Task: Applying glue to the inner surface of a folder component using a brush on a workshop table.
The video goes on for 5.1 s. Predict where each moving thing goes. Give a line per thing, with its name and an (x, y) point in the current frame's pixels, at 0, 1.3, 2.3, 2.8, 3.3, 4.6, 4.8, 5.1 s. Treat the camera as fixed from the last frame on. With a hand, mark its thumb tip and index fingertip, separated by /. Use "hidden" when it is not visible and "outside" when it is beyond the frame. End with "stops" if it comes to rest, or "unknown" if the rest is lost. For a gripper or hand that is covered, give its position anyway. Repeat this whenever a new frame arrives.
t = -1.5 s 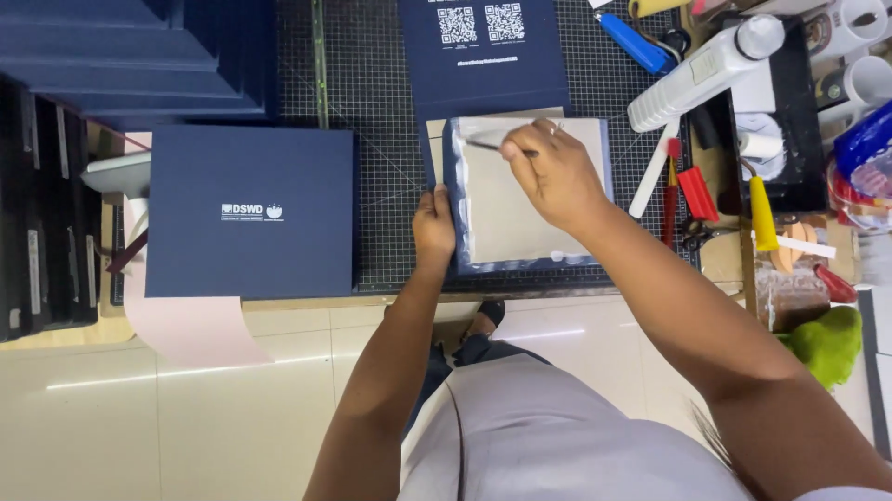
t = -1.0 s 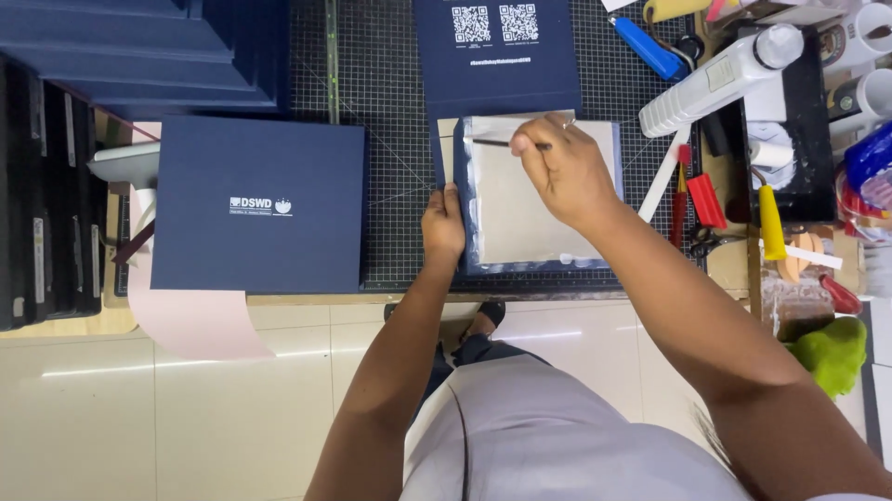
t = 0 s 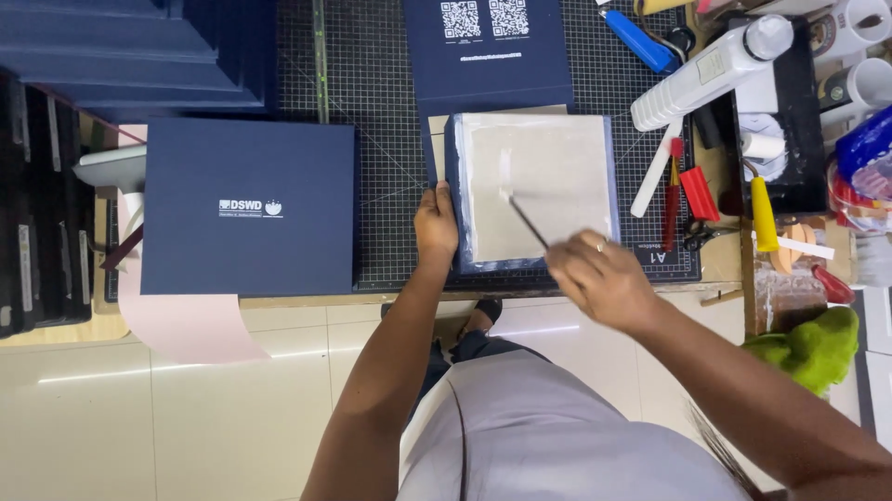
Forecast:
thin dark-handled glue brush: (532, 230) (484, 111) (492, 159) (495, 203) (491, 206) (499, 243) (503, 294) (495, 285)
right hand: (552, 262)/(554, 256) (497, 102)/(496, 110) (499, 129)/(501, 144) (506, 176)/(509, 189) (504, 187)/(504, 197) (515, 268)/(513, 266) (518, 307)/(516, 307) (514, 313)/(514, 314)

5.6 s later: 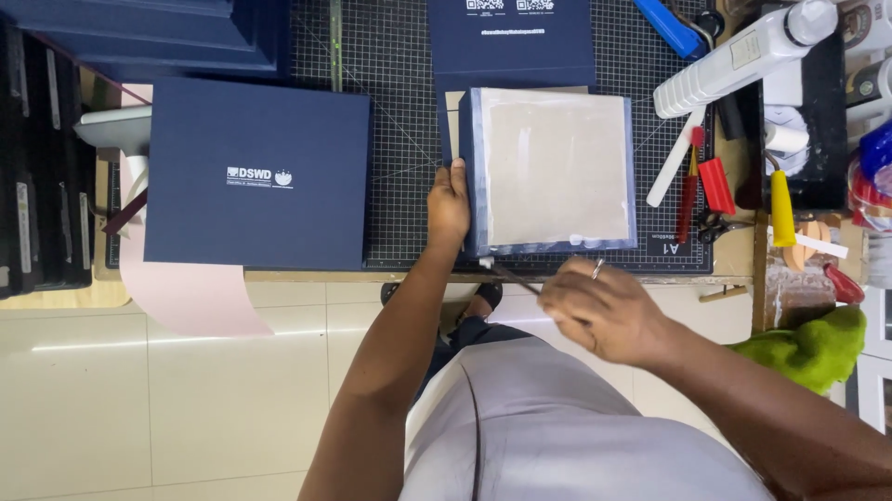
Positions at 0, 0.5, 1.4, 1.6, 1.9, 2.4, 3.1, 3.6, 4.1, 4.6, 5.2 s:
thin dark-handled glue brush: (531, 288) (577, 241) (581, 253) (619, 252) (608, 246) (612, 249) (661, 245) (672, 251) (702, 251) (693, 249) (736, 248)
left hand: (459, 161)/(467, 182) (459, 161)/(466, 181) (458, 159)/(464, 177) (459, 157)/(464, 177) (457, 158)/(463, 179) (456, 157)/(460, 179) (458, 156)/(460, 179) (456, 159)/(458, 180) (458, 156)/(460, 176) (458, 156)/(461, 179) (453, 159)/(456, 167)
right hand: (548, 308)/(543, 306) (627, 224)/(603, 240) (622, 242)/(605, 253) (665, 240)/(647, 253) (656, 235)/(634, 249) (658, 237)/(640, 247) (708, 233)/(684, 246) (714, 234)/(694, 245) (744, 241)/(720, 251) (739, 235)/(719, 245) (782, 237)/(759, 248)

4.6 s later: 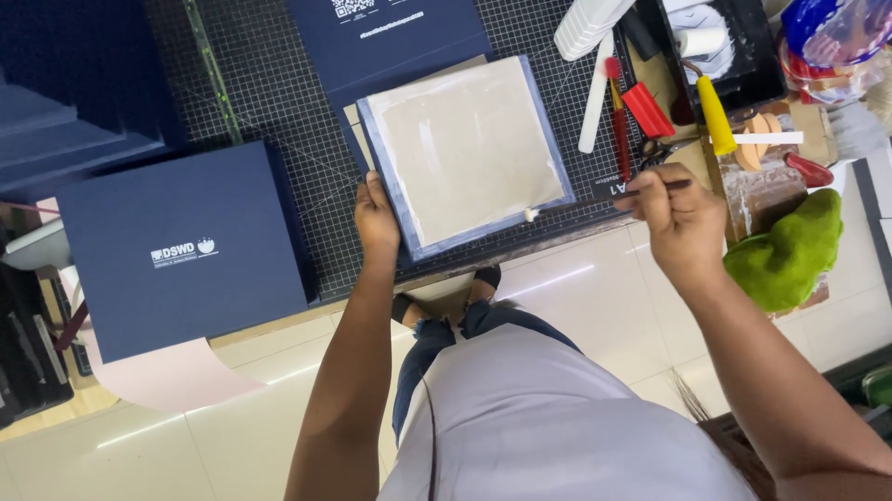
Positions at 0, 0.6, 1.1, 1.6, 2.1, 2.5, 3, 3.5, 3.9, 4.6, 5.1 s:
thin dark-handled glue brush: (608, 199) (653, 184) (610, 123) (585, 146) (626, 206) (443, 119) (381, 114) (408, 190) (445, 241) (431, 154) (523, 159)
right hand: (644, 172)/(632, 187) (691, 160)/(675, 178) (649, 129)/(635, 130) (604, 159)/(596, 158) (655, 197)/(642, 203) (458, 134)/(459, 134) (389, 120)/(400, 120) (422, 188)/(425, 196) (459, 214)/(458, 217) (459, 189)/(458, 186) (586, 110)/(569, 128)

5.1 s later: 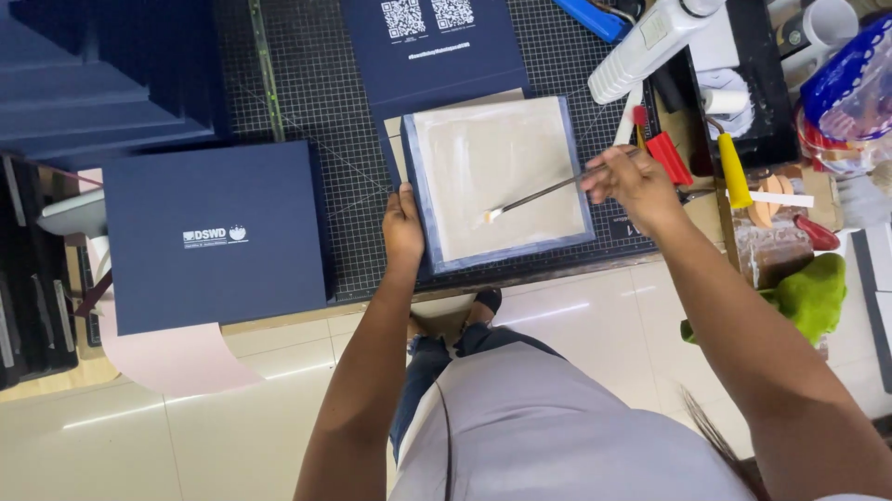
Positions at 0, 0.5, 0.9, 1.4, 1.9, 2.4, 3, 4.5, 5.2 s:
thin dark-handled glue brush: (552, 188) (524, 179) (553, 225) (573, 235) (574, 224) (589, 199) (598, 191) (611, 227) hidden
right hand: (618, 150)/(599, 165) (552, 228)/(550, 214) (594, 273)/(586, 256) (603, 276)/(606, 274) (613, 267)/(621, 267) (623, 220)/(624, 220) (642, 211)/(650, 199) (632, 209)/(634, 216) (880, 178)/(861, 198)

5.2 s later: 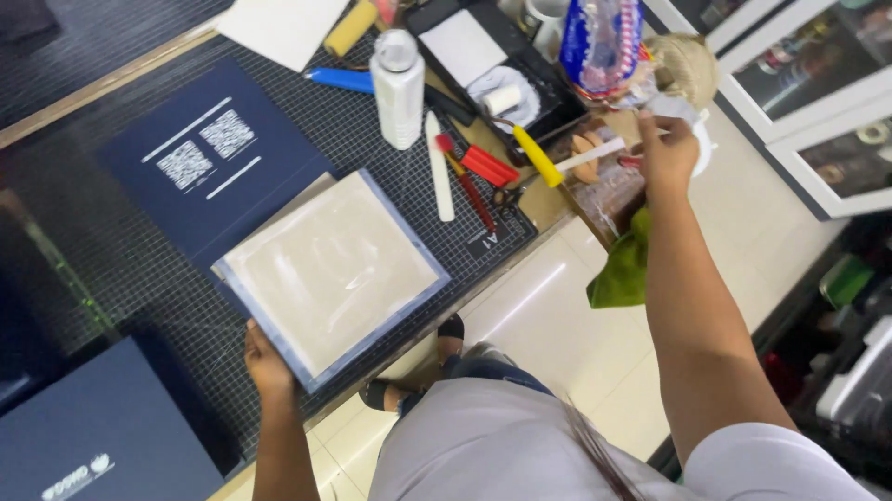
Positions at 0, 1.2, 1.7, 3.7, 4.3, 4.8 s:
green cloth: (623, 269) (633, 261) (650, 253) hidden (458, 274) (475, 272)
left hand: (251, 322)/(268, 313) (231, 331)/(250, 326) (236, 325)/(262, 326) (236, 319)/(264, 323) (233, 320)/(258, 323) (240, 316)/(267, 325)
right hand: (643, 110)/(643, 128) (659, 195)/(693, 210) (664, 230)/(672, 228) unknown

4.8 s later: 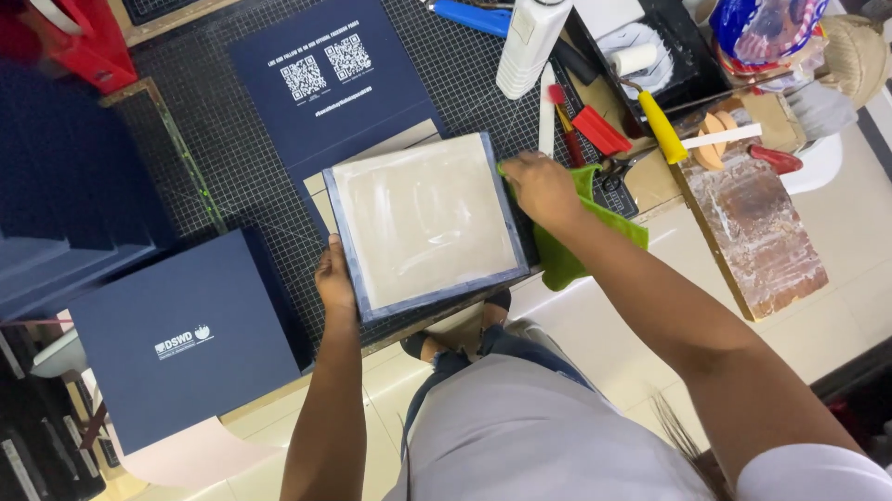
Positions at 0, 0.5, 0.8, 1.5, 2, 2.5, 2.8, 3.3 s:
navy box tray with grey board base: (425, 224) (419, 212) (418, 214) (422, 211) (426, 203) (430, 201) (431, 200) (360, 176)
green cloth: (578, 234) (567, 293) (524, 307) (443, 351) (426, 351) (422, 350) (395, 373) (506, 326)
left hand: (337, 233)/(355, 248) (337, 231)/(358, 250) (336, 231)/(359, 244) (338, 234)/(360, 247) (339, 227)/(361, 241) (345, 227)/(368, 243) (344, 226)/(367, 242) (260, 214)/(307, 219)
right hand: (511, 177)/(503, 176) (541, 298)/(538, 297) (532, 269)/(536, 263) (439, 310)/(444, 308) (447, 319)/(441, 316) (424, 311)/(424, 308) (398, 347)/(386, 346) (556, 309)/(553, 302)

